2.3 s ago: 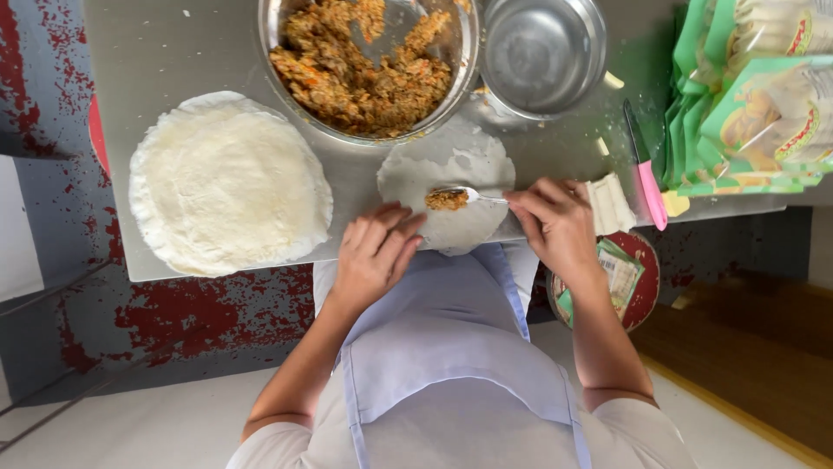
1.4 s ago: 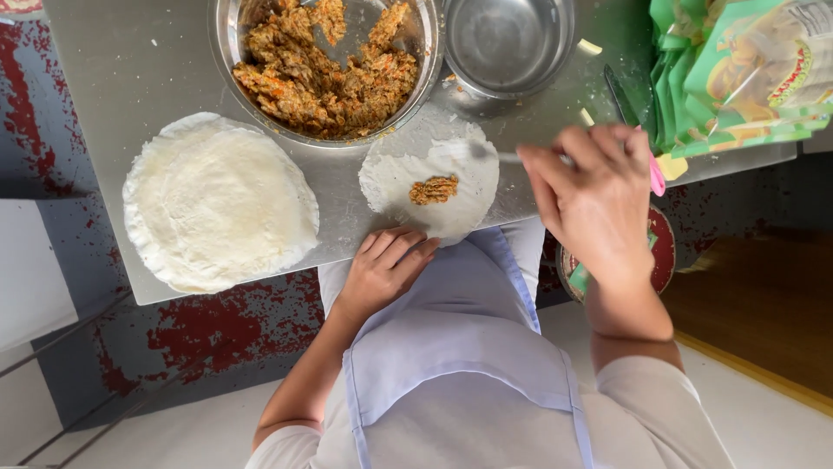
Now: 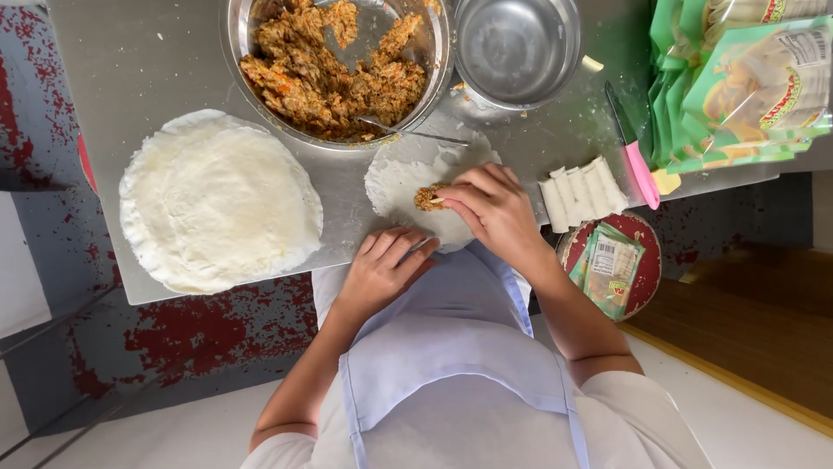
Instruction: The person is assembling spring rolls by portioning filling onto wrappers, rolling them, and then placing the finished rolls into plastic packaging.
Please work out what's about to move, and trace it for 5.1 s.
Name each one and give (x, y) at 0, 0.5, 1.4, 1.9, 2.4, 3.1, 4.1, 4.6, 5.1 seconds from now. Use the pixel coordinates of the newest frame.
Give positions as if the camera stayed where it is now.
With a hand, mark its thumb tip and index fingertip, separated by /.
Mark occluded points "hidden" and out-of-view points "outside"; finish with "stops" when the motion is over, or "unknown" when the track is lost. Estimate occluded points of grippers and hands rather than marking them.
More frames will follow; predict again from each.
spring roll wrapper / spring roll: (427, 186) (429, 190) (428, 177) (428, 188) (434, 188) (432, 188) (425, 178) (431, 161) (421, 140)
left hand: (433, 252)/(435, 240) (437, 243)/(429, 242) (435, 199)/(429, 201) (431, 190)/(424, 194) (405, 218)/(403, 194) (425, 204)/(427, 197) (422, 175)/(419, 179) (419, 159)/(417, 156) (413, 146)/(418, 141)
right hand: (442, 200)/(440, 201) (443, 250)/(442, 202) (437, 203)/(439, 196) (438, 201)/(436, 186) (461, 202)/(459, 169) (449, 189)/(445, 177) (431, 179)/(430, 174) (435, 155)/(434, 154) (427, 138)/(433, 134)

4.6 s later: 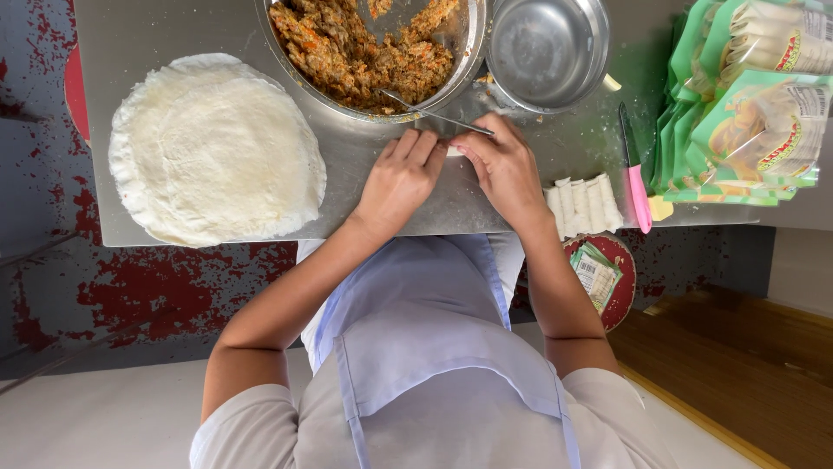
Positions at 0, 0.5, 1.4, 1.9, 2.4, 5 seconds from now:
spring roll wrapper / spring roll: (453, 151) (446, 129) (451, 133) (540, 216) (554, 219) (356, 219)
green lumpia plastic bag: (764, 132) (764, 132) (764, 132) (764, 132) (764, 132) (749, 250)
white spring roll: (554, 212) (554, 212) (554, 212) (554, 212) (571, 216) (371, 215)
left hand: (439, 148)/(438, 145) (435, 134)/(440, 130) (439, 145)/(444, 131) (540, 223)/(555, 190) (549, 227)/(574, 187) (375, 238)/(377, 191)
right hand: (458, 145)/(456, 145) (452, 127)/(458, 125) (454, 138)/(459, 133) (539, 231)/(548, 224) (572, 235)/(587, 218) outside/(812, 215)

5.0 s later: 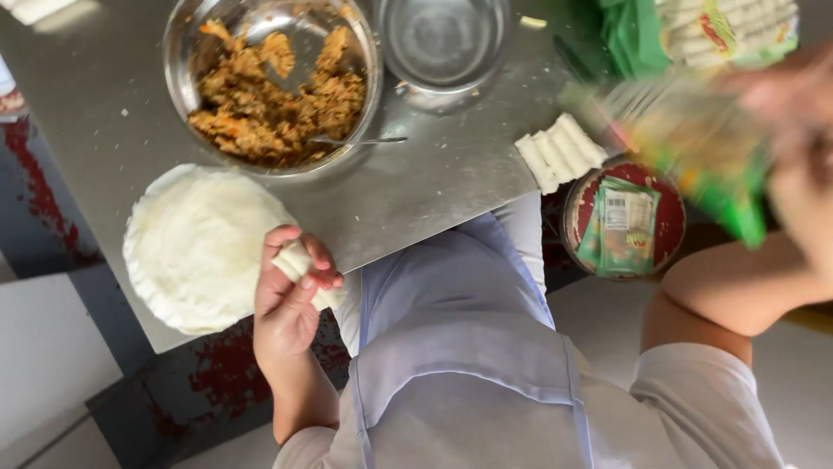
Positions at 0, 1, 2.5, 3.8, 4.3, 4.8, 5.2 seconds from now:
spring roll wrapper / spring roll: (289, 267) (459, 222) (487, 212) (463, 294) (423, 219) (390, 217) hidden
green lumpia plastic bag: (690, 143) (353, 220) stops
white spring roll: (302, 258) (474, 220) (491, 201) (469, 280) (425, 206) (387, 205) hidden
white spring roll: (535, 163) (520, 161) (496, 189) (475, 270) (427, 194) (386, 194) hidden
left hand: (312, 276)/(300, 235) (483, 222)/(481, 182) (442, 250)/(423, 163) (483, 287)/(478, 219) (335, 239)/(311, 191) (364, 239)/(317, 191) (367, 239)/(319, 190)
right hand: (775, 96)/(725, 84) (519, 184)/(521, 164) (493, 218)/(498, 167) (478, 284)/(456, 271) (446, 207)/(436, 183) (402, 224)/(397, 181) (404, 211)/(437, 178)

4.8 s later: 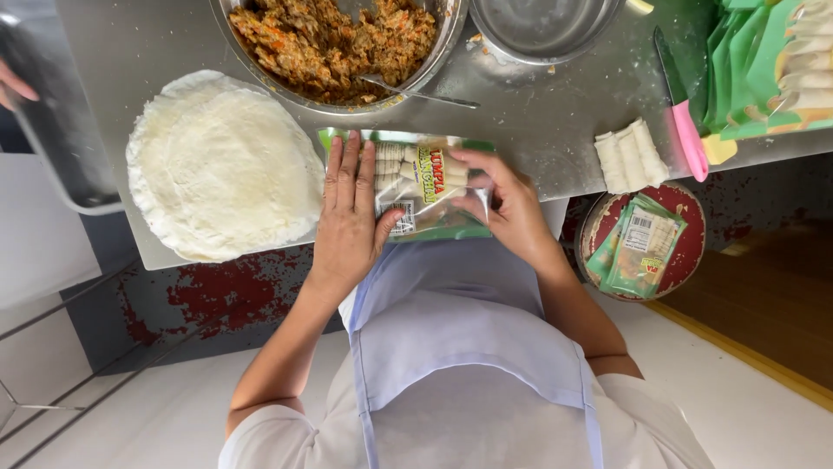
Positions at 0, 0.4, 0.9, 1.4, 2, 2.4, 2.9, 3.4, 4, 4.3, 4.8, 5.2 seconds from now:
white spring roll: (612, 163) (612, 163) (612, 163) (612, 163) (612, 163) (612, 163) (615, 159) (606, 170) (563, 198) (571, 201) (531, 188) (539, 196)
white spring roll: (631, 159) (631, 159) (631, 159) (631, 159) (631, 159) (631, 159) (631, 159) (631, 159) (629, 153) (577, 188) (544, 189) (547, 195)
left hand: (409, 209)/(372, 145) (411, 209)/(374, 145) (412, 211)/(374, 147) (431, 231)/(424, 171) (428, 231)/(422, 170) (429, 230)/(418, 169) (424, 229)/(408, 167) (527, 262)/(517, 177) (577, 185)/(576, 158) (592, 186)/(593, 142) (553, 177)/(558, 152) (556, 174)/(559, 155)
right hand: (451, 202)/(459, 155) (459, 190)/(506, 163) (410, 190)/(454, 103) (495, 179)/(545, 112) (512, 187)/(503, 128) (505, 194)/(491, 129) (619, 180)/(634, 162) (620, 188)/(629, 181) (657, 170)/(661, 154) (614, 200)/(622, 180) (587, 209)/(589, 189) (645, 151)/(657, 130)

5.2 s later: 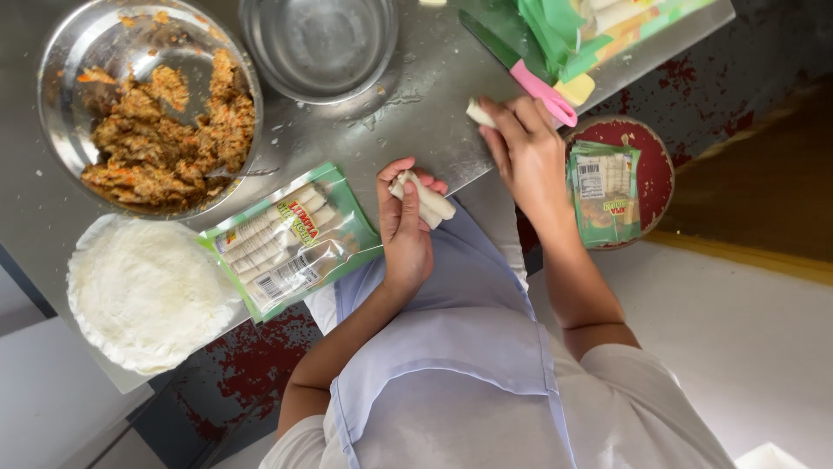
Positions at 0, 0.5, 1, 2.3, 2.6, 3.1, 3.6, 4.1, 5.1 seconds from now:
white spring roll: (416, 203) (411, 209) (411, 205) (404, 219) (367, 216) (403, 259) (414, 275) (360, 247) (323, 270)
white spring roll: (431, 197) (424, 197) (420, 188) (404, 197) (379, 201) (404, 235) (407, 263) (358, 235) (318, 258)
white spring roll: (489, 117) (434, 187) (421, 178) (404, 181) (389, 193) (411, 222) (397, 254) (352, 224) (311, 246)
left hand: (405, 184)/(407, 163) (410, 189)/(397, 150) (377, 261)/(354, 198) (381, 282)/(308, 224) (397, 199)/(384, 161) (428, 268)/(409, 186) (378, 314)/(368, 214) (312, 295)/(226, 259) (324, 290)/(235, 257)
right hand: (481, 128)/(480, 106) (421, 197)/(415, 165) (405, 212)/(402, 163) (404, 229)/(410, 170) (388, 251)/(395, 203) (402, 237)/(398, 222) (410, 284)/(392, 241) (360, 252)/(338, 223) (355, 228)/(333, 226)

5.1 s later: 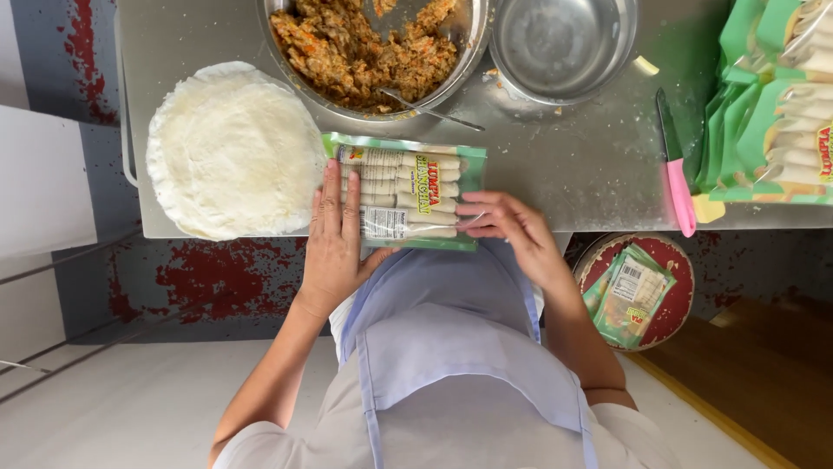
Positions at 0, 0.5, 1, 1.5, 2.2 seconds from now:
green lumpia plastic bag: (404, 193) (400, 194) (405, 194) (405, 191) (413, 208)
left hand: (405, 248)/(357, 173) (411, 264)/(368, 180) (394, 235)/(355, 166) (377, 225)/(343, 163) (342, 226)/(325, 177)
right hand: (491, 213)/(461, 199) (514, 203)/(482, 190) (491, 205)/(487, 150) (482, 220)/(489, 160) (461, 233)/(446, 220)

